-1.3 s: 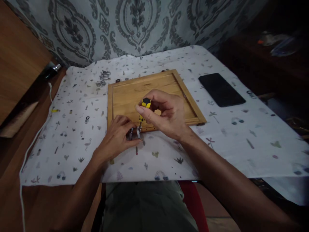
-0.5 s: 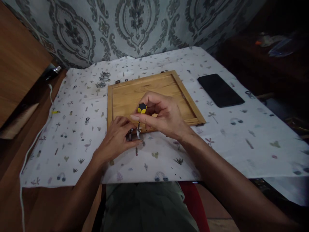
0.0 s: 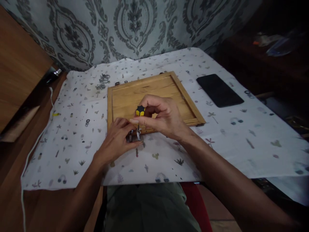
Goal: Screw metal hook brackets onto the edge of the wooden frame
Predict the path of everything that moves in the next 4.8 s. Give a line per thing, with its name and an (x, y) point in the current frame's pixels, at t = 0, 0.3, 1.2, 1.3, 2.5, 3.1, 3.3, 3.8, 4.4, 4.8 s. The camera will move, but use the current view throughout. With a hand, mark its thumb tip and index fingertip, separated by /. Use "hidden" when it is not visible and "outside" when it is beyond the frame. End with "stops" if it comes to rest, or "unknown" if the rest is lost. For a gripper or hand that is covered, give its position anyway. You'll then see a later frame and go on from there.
yellow and black screwdriver: (140, 114) (140, 112) (143, 109) (143, 109) (145, 108) (147, 111) (148, 111) (145, 113) (139, 113) (139, 114)
right hand: (126, 121)/(145, 118) (128, 120)/(138, 112) (134, 110)/(133, 111) (134, 110)/(135, 112) (133, 108)/(145, 112) (139, 107)/(147, 112) (138, 108)/(146, 112) (135, 111)/(144, 114) (130, 120)/(135, 115) (126, 120)/(142, 118)

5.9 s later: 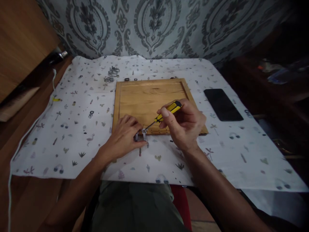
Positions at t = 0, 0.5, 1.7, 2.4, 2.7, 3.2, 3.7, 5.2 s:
yellow and black screwdriver: (164, 114) (160, 115) (157, 116) (162, 116) (161, 116) (157, 115) (156, 117) (155, 118)
right hand: (160, 109)/(163, 114) (151, 114)/(159, 117) (144, 120)/(151, 121) (149, 116)/(154, 117) (147, 117)/(153, 119) (148, 120)/(146, 116) (144, 123)/(154, 123) (142, 117)/(158, 124)

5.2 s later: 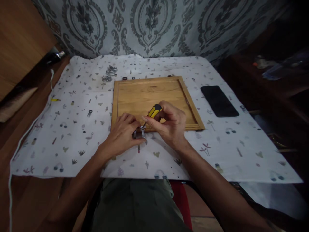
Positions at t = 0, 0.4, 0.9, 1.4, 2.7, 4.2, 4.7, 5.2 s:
yellow and black screwdriver: (153, 114) (165, 110) (158, 112) (155, 114) (159, 114) (155, 114) (155, 112) (151, 111)
right hand: (140, 114)/(155, 121) (150, 109)/(161, 117) (145, 113)/(158, 121) (142, 114)/(156, 121) (147, 114)/(160, 122) (144, 118)/(152, 118) (146, 115)/(154, 117) (146, 116)/(151, 119)

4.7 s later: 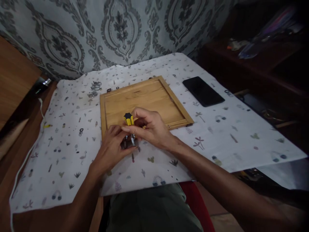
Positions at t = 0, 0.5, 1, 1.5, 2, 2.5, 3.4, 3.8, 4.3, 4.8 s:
yellow and black screwdriver: (130, 122) (124, 123) (139, 108) (134, 115) (131, 119) (132, 122) (131, 123) (139, 113) (133, 118) (131, 122)
right hand: (119, 129)/(132, 126) (116, 130)/(129, 130) (129, 112)/(140, 116) (124, 118)/(140, 123) (122, 124)/(134, 127) (120, 130)/(139, 124) (122, 133)/(135, 130) (129, 118)/(142, 120) (124, 125)/(138, 126) (122, 132)/(134, 128)

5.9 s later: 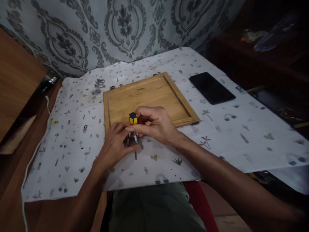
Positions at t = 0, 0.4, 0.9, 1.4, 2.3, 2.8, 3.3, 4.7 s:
yellow and black screwdriver: (134, 121) (138, 117) (139, 113) (137, 116) (135, 116) (146, 108) (138, 114) (136, 116)
right hand: (123, 129)/(139, 127) (126, 122)/(141, 123) (127, 119)/(146, 121) (125, 122)/(142, 123) (127, 122)/(141, 126) (136, 107)/(148, 115) (127, 120)/(143, 123) (127, 120)/(139, 124)

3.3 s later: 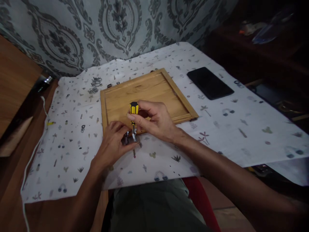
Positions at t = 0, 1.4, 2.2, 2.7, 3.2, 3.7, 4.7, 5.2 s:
yellow and black screwdriver: (134, 111) (132, 114) (139, 106) (137, 109) (136, 109) (135, 110) stops
left hand: (139, 142)/(134, 132) (139, 143)/(134, 133) (140, 144)/(133, 133) (140, 144)/(132, 133) (121, 128)/(125, 131) (141, 146)/(130, 131) (135, 145)/(127, 135) (136, 145)/(126, 134)
right hand: (122, 118)/(139, 121) (123, 118)/(136, 122) (130, 106)/(140, 112) (128, 109)/(137, 115) (125, 113)/(137, 116) (125, 112)/(134, 116) stops

